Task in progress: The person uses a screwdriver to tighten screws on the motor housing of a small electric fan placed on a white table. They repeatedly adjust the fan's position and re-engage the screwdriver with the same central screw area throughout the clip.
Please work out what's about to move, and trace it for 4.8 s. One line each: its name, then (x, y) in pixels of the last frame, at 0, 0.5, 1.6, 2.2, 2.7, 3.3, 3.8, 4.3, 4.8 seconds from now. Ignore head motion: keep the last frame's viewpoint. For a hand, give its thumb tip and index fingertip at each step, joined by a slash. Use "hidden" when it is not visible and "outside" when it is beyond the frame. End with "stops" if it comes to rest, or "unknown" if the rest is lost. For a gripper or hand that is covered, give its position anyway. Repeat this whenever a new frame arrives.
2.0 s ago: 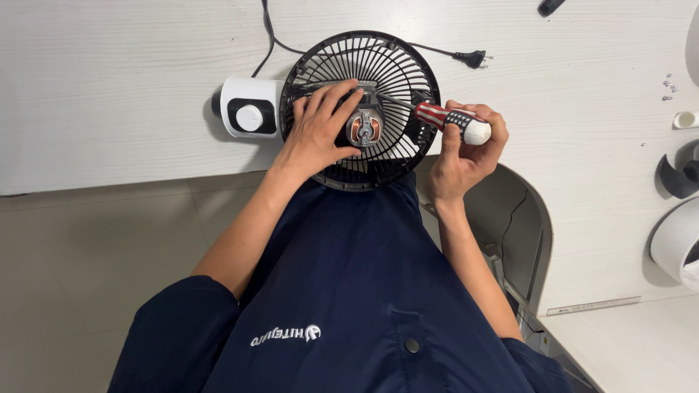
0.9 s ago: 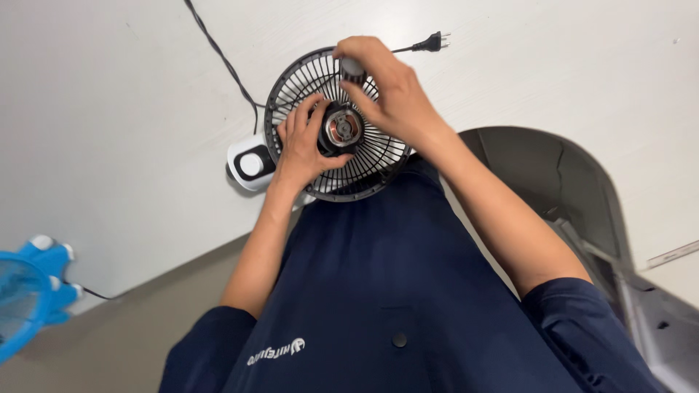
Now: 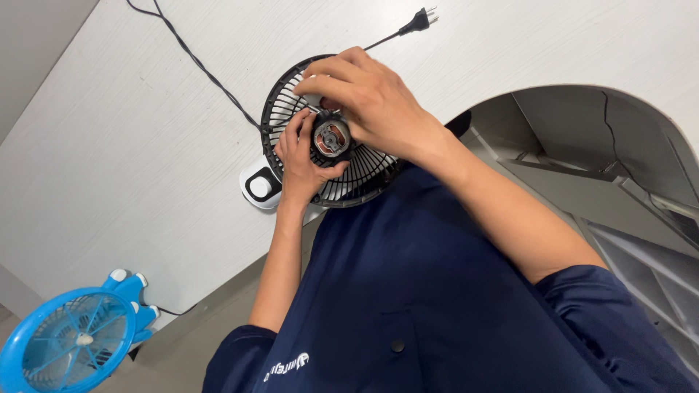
screwdriver with stars-and-stripes handle: (319, 96) (320, 81) (315, 98) (316, 91) (316, 85) (312, 89) (312, 85) (324, 70) (335, 62)
left hand: (348, 167)/(314, 115) (345, 169)/(309, 110) (340, 98)/(324, 86) (340, 98)/(326, 70) (337, 99)/(330, 73) (336, 96)/(330, 77) (335, 97)/(330, 73) (338, 91)/(333, 61) (343, 90)/(338, 72)
right hand: (327, 104)/(301, 85) (327, 85)/(304, 60) (305, 106)/(297, 79) (314, 89)/(302, 59) (314, 90)/(306, 58) (320, 85)/(305, 67) (318, 92)/(306, 59) (332, 75)/(323, 30) (347, 68)/(340, 27)

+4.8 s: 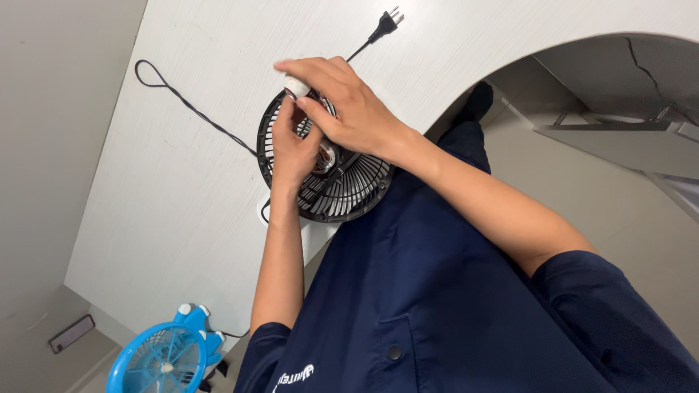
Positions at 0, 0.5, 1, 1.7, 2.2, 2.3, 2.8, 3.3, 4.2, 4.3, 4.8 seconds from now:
screwdriver with stars-and-stripes handle: (297, 96) (301, 104) (295, 109) (301, 100) (299, 103) (299, 105) (329, 86) (338, 86) (393, 48) (418, 37) (560, 18)
left hand: (320, 115)/(311, 100) (320, 114)/(317, 100) (327, 122)/(323, 103) (317, 111)/(307, 95) (317, 115)/(307, 98) (321, 111)/(305, 95) (311, 115)/(313, 100) (300, 100)/(325, 108) (323, 116)/(314, 90) (342, 117)/(331, 86) (428, 65)/(426, 50)
right hand: (301, 103)/(280, 71) (295, 115)/(276, 80) (291, 121)/(272, 91) (298, 109)/(278, 67) (290, 122)/(276, 64) (297, 117)/(284, 58) (317, 98)/(317, 40) (324, 97)/(328, 42) (405, 29)/outside (440, 17)/outside outside

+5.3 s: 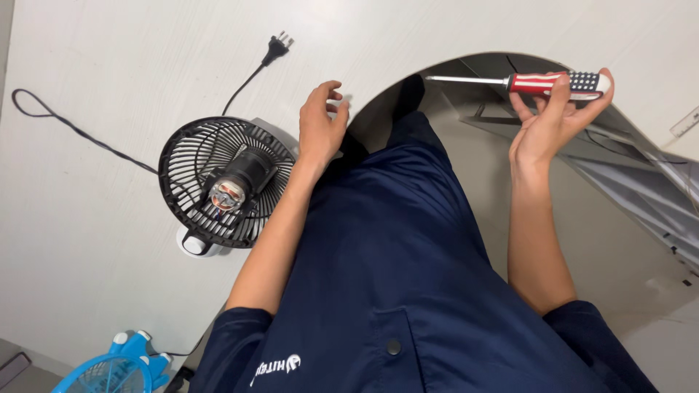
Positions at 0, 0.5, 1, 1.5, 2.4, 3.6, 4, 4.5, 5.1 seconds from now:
screwdriver with stars-and-stripes handle: (526, 83) (519, 155) (511, 177) (511, 208) (408, 124) (406, 42) (415, 78) (446, 142) (473, 209)
left hand: (346, 103)/(339, 83) (343, 138)/(342, 122) (355, 199)/(352, 185) (385, 245)/(379, 234) (369, 124)/(370, 123) (353, 125)/(346, 113) (361, 95)/(355, 82) (392, 109)/(401, 100) (370, 184)/(373, 180)
right hand: (565, 81)/(605, 72) (549, 158)/(589, 154) (538, 174)/(572, 161) (533, 198)/(557, 182) (416, 125)/(421, 115) (408, 48)/(409, 45) (423, 88)/(423, 79) (456, 153)/(452, 142) (476, 219)/(474, 212)

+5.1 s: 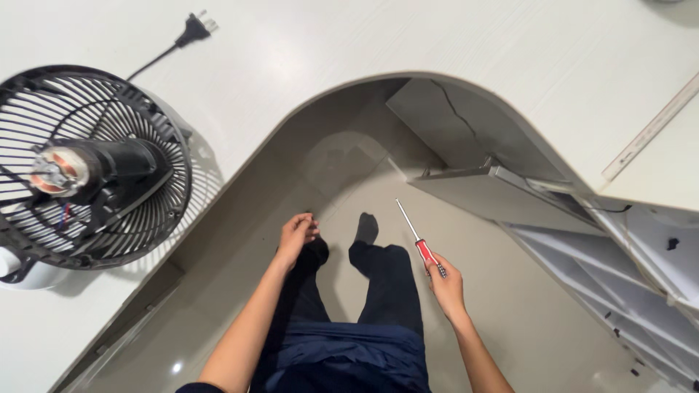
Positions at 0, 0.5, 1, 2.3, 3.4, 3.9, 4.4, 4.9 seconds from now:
screwdriver with stars-and-stripes handle: (424, 249) (406, 234) (403, 184) (418, 239) (504, 38) (509, 21) (444, 12) (312, 60)
left hand: (307, 216)/(312, 213) (332, 215)/(334, 211) (367, 177)/(368, 170) (395, 182)/(393, 184) outside outside outside (171, 60)/(200, 75)
right hand: (427, 260)/(424, 253) (409, 246)/(406, 243) (402, 185)/(405, 185) (424, 254)/(418, 244) (505, 55)/(508, 48) (512, 40)/(514, 32) (466, 25)/(455, 9) (337, 48)/(323, 31)

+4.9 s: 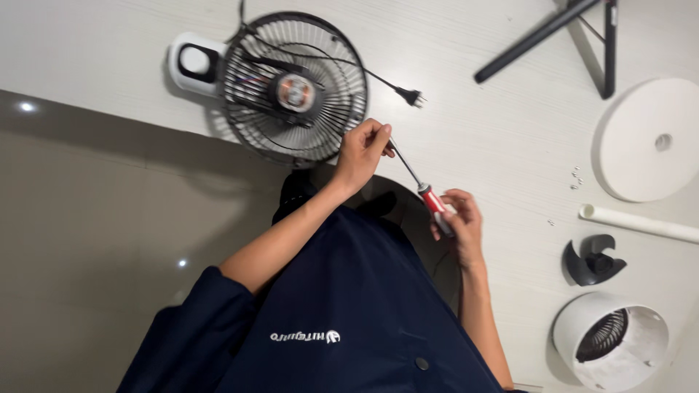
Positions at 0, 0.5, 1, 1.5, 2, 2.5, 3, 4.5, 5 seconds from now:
screwdriver with stars-and-stripes handle: (429, 196) (345, 138) (262, 97) (262, 96) (260, 99) (257, 97) (248, 89) (259, 96) (224, 91)
small fan with black grille, exposed motor and white base: (289, 87) (289, 87) (294, 90) (296, 93) (294, 93) (295, 92) (297, 90) (298, 92) (304, 93)
left hand: (390, 128)/(388, 143) (256, 100)/(255, 99) (235, 100)/(229, 86) (237, 101)/(232, 88) (236, 100)/(230, 89) (235, 100)/(229, 90) (237, 99)/(235, 80) (246, 112)/(227, 69) (244, 111)/(238, 75)
right hand: (445, 213)/(449, 194) (369, 149)/(393, 136) (264, 106)/(277, 88) (267, 103)/(280, 84) (264, 111)/(273, 91) (262, 107)/(271, 87) (249, 97)/(257, 77) (266, 92)/(273, 81) (228, 109)/(222, 78)

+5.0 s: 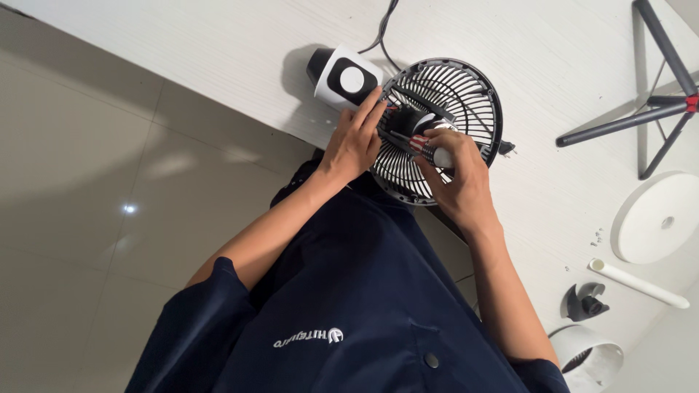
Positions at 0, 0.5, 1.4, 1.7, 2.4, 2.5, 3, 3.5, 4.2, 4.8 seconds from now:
screwdriver with stars-and-stripes handle: (423, 146) (430, 135) (435, 130) (433, 129) (435, 130) (437, 132) (435, 133) (430, 138) (434, 133) (439, 142)
left hand: (373, 135)/(384, 102) (369, 131)/(381, 103) (368, 132)/(379, 102) (369, 130)/(379, 101) (371, 128)/(380, 102) (372, 127)/(380, 100) (373, 128)/(380, 101) (370, 131)/(380, 101) (370, 142)/(378, 119) (433, 157)/(453, 117)
right hand: (414, 160)/(433, 138) (433, 149)/(443, 119) (445, 140)/(462, 113) (441, 139)/(450, 114) (451, 138)/(468, 114) (445, 141)/(474, 118) (442, 143)/(474, 116) (431, 148)/(459, 127) (442, 149)/(458, 135) (431, 153)/(450, 135)

